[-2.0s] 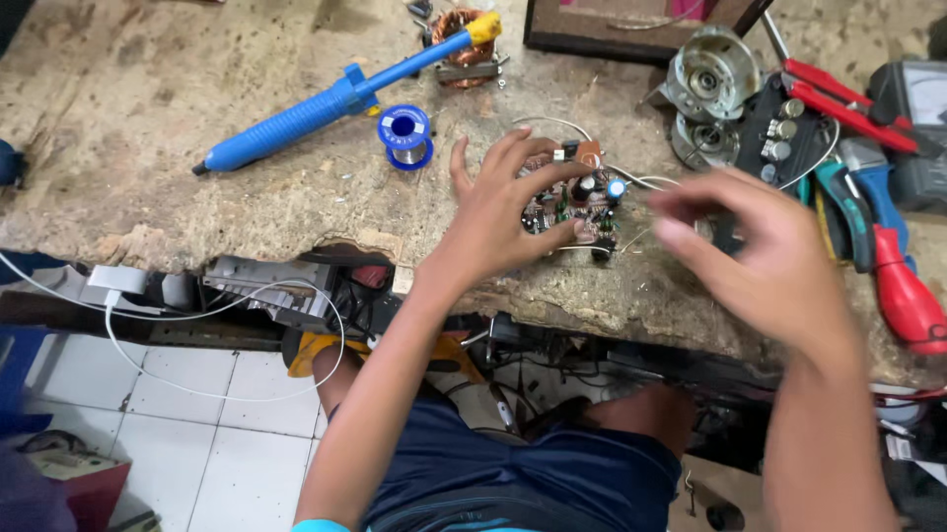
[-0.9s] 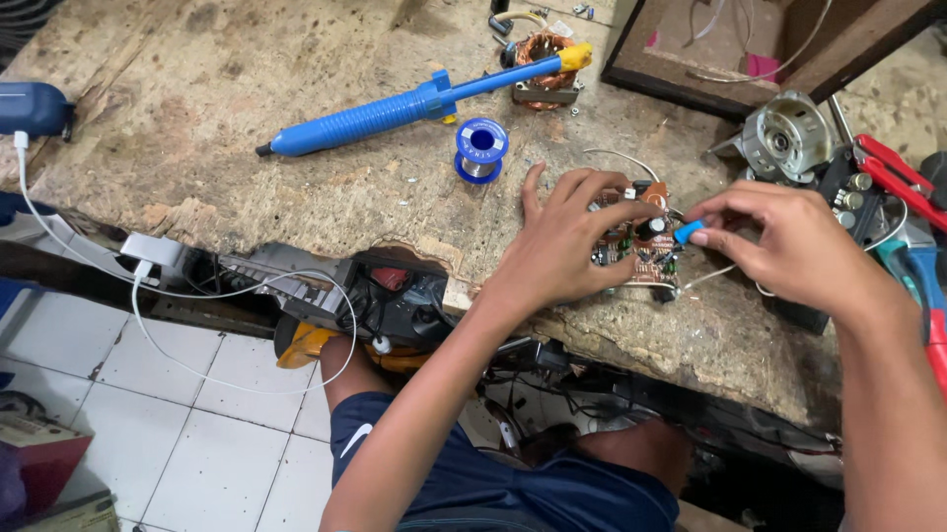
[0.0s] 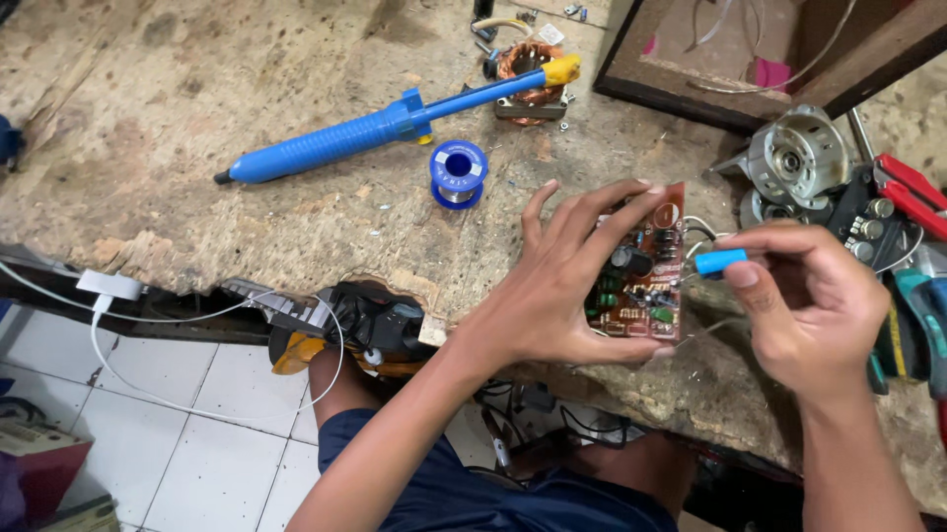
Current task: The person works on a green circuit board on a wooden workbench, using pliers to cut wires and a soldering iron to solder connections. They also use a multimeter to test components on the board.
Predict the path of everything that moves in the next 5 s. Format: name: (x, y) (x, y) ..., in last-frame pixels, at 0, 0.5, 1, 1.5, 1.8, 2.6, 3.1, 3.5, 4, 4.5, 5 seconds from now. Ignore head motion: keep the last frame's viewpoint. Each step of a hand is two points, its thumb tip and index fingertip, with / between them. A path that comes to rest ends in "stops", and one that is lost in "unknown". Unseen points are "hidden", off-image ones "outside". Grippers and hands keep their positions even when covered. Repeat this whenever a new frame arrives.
green and brown circuit board: (639, 269) (641, 259) (636, 257) (641, 260) (641, 260) (643, 256) (646, 258) (647, 261) (649, 268) (642, 266) (667, 284)
small blue capacitor: (719, 262) (717, 274) (694, 296) (691, 290) (699, 292) (709, 291) (707, 289) (714, 293) (713, 287) (722, 270) (735, 262)
left hand: (664, 359)/(655, 194) (657, 352)/(655, 175) (655, 350)/(657, 171) (656, 352)/(664, 175) (657, 349)/(668, 176) (654, 346)/(669, 176) (655, 344)/(673, 173) (657, 350)/(675, 176) (659, 352)/(680, 182) (668, 359)/(668, 174) (704, 356)/(728, 247)
right hand: (732, 259)/(734, 244) (723, 289)/(740, 273) (694, 324)/(718, 292) (689, 302)/(704, 280) (694, 292)/(722, 290) (704, 304)/(717, 278) (723, 295)/(705, 286) (714, 311)/(721, 285) (724, 295)/(730, 285) (772, 276)/(772, 259) outside

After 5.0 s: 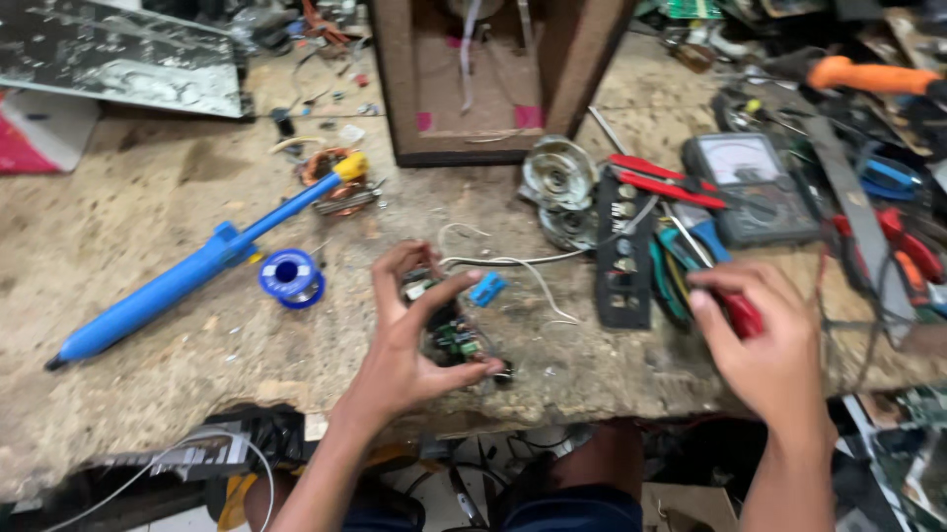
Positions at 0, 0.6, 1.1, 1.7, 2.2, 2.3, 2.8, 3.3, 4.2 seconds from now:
green and brown circuit board: (448, 322) (458, 326) (447, 323) (442, 325) (429, 331) (425, 328) (413, 327) (406, 330) (431, 330)
small blue capacitor: (487, 288) (489, 296) (480, 293) (478, 291) (465, 300) (463, 301) (455, 303) (442, 302) (464, 298)
green-and-black-handled pliers: (675, 266) (710, 258) (788, 363) (712, 341) (602, 358) (588, 364) (564, 365) (561, 345) (572, 338)
left hand: (500, 367)/(478, 279) (509, 373)/(488, 287) (501, 371)/(477, 282) (498, 374)/(473, 279) (478, 379)/(451, 290) (477, 380)/(449, 292) (470, 389)/(434, 288) (468, 395)/(398, 271) (482, 385)/(399, 271)
right hand: (701, 291)/(694, 283) (758, 265)/(762, 264) (801, 352)/(800, 355) (693, 401)/(698, 326) (578, 401)/(546, 349) (562, 403)/(538, 385) (554, 400)/(550, 398) (538, 386)/(544, 384) (545, 367)/(538, 374)

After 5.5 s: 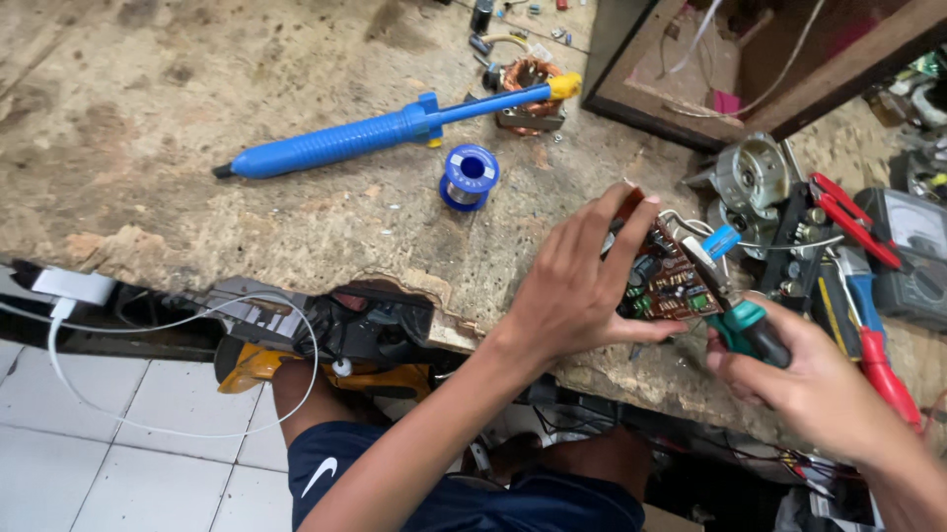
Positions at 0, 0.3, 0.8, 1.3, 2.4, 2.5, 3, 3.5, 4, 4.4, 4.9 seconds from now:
small blue capacitor: (719, 242) (717, 237) (720, 247) (734, 263) (726, 267) (728, 276) (717, 245) (719, 248) (719, 249) (722, 251) (727, 252)
green-and-black-handled pliers: (735, 318) (729, 319) (737, 329) (728, 351) (716, 314) (722, 316) (716, 319) (722, 327) (720, 328) (720, 327) (723, 307)
left hand: (687, 337)/(651, 202) (686, 333)/(657, 195) (690, 334)/(681, 197) (690, 343)/(687, 209) (679, 341)/(663, 196) (683, 341)/(667, 198) (675, 334)/(658, 198) (675, 340)/(666, 202) (677, 342)/(672, 203) (678, 344)/(665, 203) (676, 339)/(662, 199)
right hand: (710, 362)/(714, 352) (718, 368)/(696, 343) (745, 382)/(707, 362) (724, 386)/(689, 383) (713, 335)/(740, 296) (726, 330)/(753, 292) (704, 360)/(690, 344) (716, 373)/(686, 360) (722, 370)/(674, 339) (703, 353)/(682, 339) (698, 328)/(710, 312)

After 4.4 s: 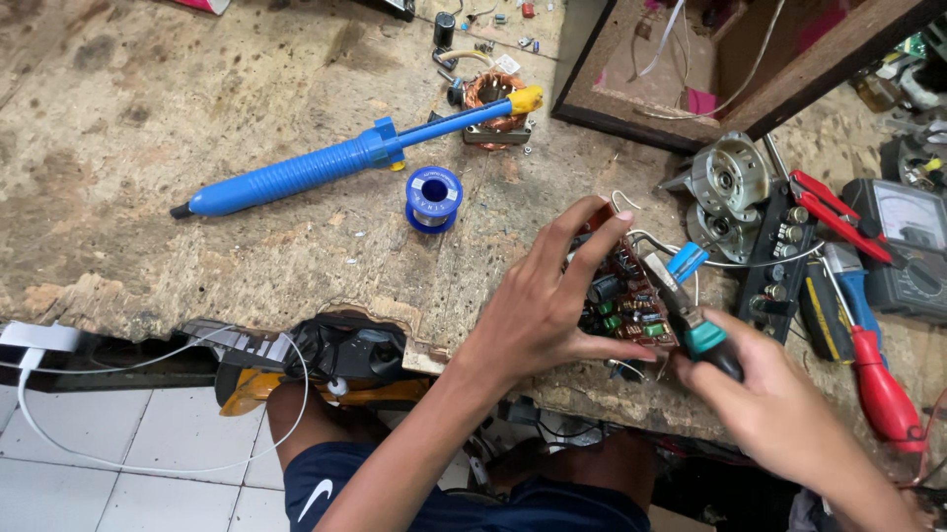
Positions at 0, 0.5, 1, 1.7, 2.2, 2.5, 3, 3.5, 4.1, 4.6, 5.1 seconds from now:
green and brown circuit board: (623, 288) (624, 285) (657, 327) (671, 330) (667, 331) (665, 332) (668, 338) (664, 338) (679, 332) (695, 338) (684, 332)
small blue capacitor: (687, 262) (690, 262) (698, 259) (693, 261) (699, 260) (703, 263) (702, 271) (701, 270) (710, 273) (721, 254) (721, 270)
green-and-black-handled pliers: (698, 335) (701, 315) (728, 321) (750, 326) (743, 321) (742, 316) (729, 322) (720, 318) (739, 311) (737, 319) (738, 333)
left hand: (650, 358)/(623, 215) (648, 353)/(619, 211) (728, 302)/(719, 255) (722, 282)/(708, 267) (742, 293)/(705, 252) (745, 296)/(715, 263) (734, 296)/(711, 272) (736, 300)/(706, 266) (715, 284)/(719, 263) (756, 282)/(729, 248) (725, 390)/(735, 256)
right hand: (681, 363)/(661, 348) (677, 336)/(689, 319) (722, 350)/(721, 309) (743, 354)/(765, 350) (725, 362)/(753, 356) (725, 352)/(752, 350) (722, 346)/(749, 349) (711, 344)/(725, 294) (729, 320)/(764, 312) (723, 351)/(708, 333) (713, 357)/(711, 357)

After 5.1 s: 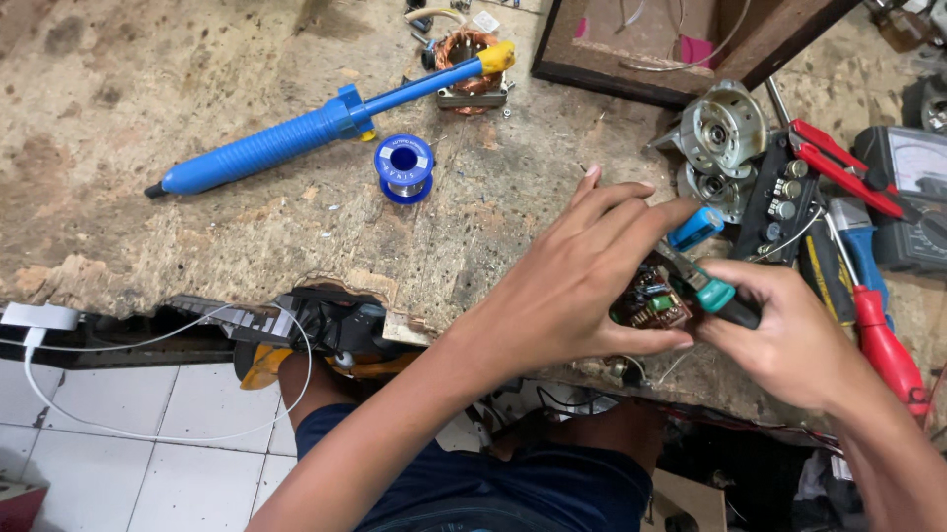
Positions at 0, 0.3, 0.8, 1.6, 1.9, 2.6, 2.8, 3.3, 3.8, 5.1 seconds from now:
green and brown circuit board: (651, 293) (658, 321) (661, 315) (651, 279) (651, 279) (657, 280) (656, 278) (663, 280) (663, 258) (621, 303)
small blue capacitor: (695, 228) (715, 244) (734, 211) (645, 185) (530, 72) (527, 41) stops
green-and-black-handled pliers: (712, 293) (731, 313) (769, 257) (823, 296) (811, 307) (812, 299) (818, 295) (891, 265) (876, 267) (876, 267)
left hand: (688, 350)/(696, 210) (684, 369)/(713, 224) (776, 325)/(762, 189) (692, 198)/(682, 171) (569, 83)/(552, 63) (681, 279)/(661, 239) (675, 272)/(655, 248) (640, 294)/(678, 262) (683, 276)/(670, 234) (637, 333)/(631, 332)
right hand: (691, 319)/(689, 319) (696, 350)/(679, 340) (748, 280)/(781, 275) (791, 300)/(873, 284) (779, 306)/(857, 303) (777, 310)/(850, 307) (789, 306)/(849, 309) (866, 270)/(911, 254) (702, 349)/(711, 320) (661, 364)/(677, 359)

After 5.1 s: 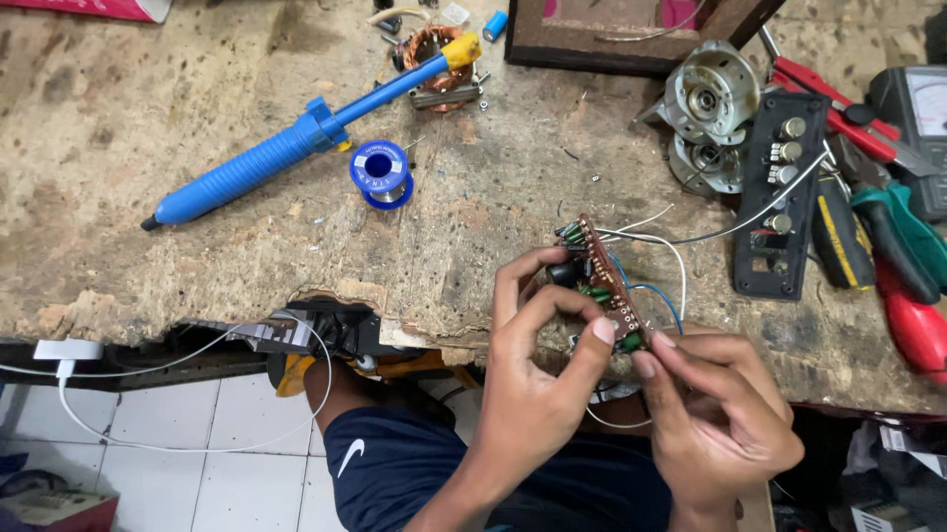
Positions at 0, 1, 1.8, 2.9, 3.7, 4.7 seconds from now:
green and brown circuit board: (604, 288) (578, 321) (615, 270) (619, 265) (624, 267) (645, 236)
left hand: (604, 321)/(601, 320) (560, 339)/(568, 345) (605, 356)/(545, 283) (595, 331)/(549, 270) (601, 333)/(564, 273) (671, 312)/(594, 242)
right hand: (642, 349)/(659, 343) (600, 386)/(628, 362) (682, 309)/(669, 285) (700, 302)/(701, 283) (677, 360)/(672, 340) outside

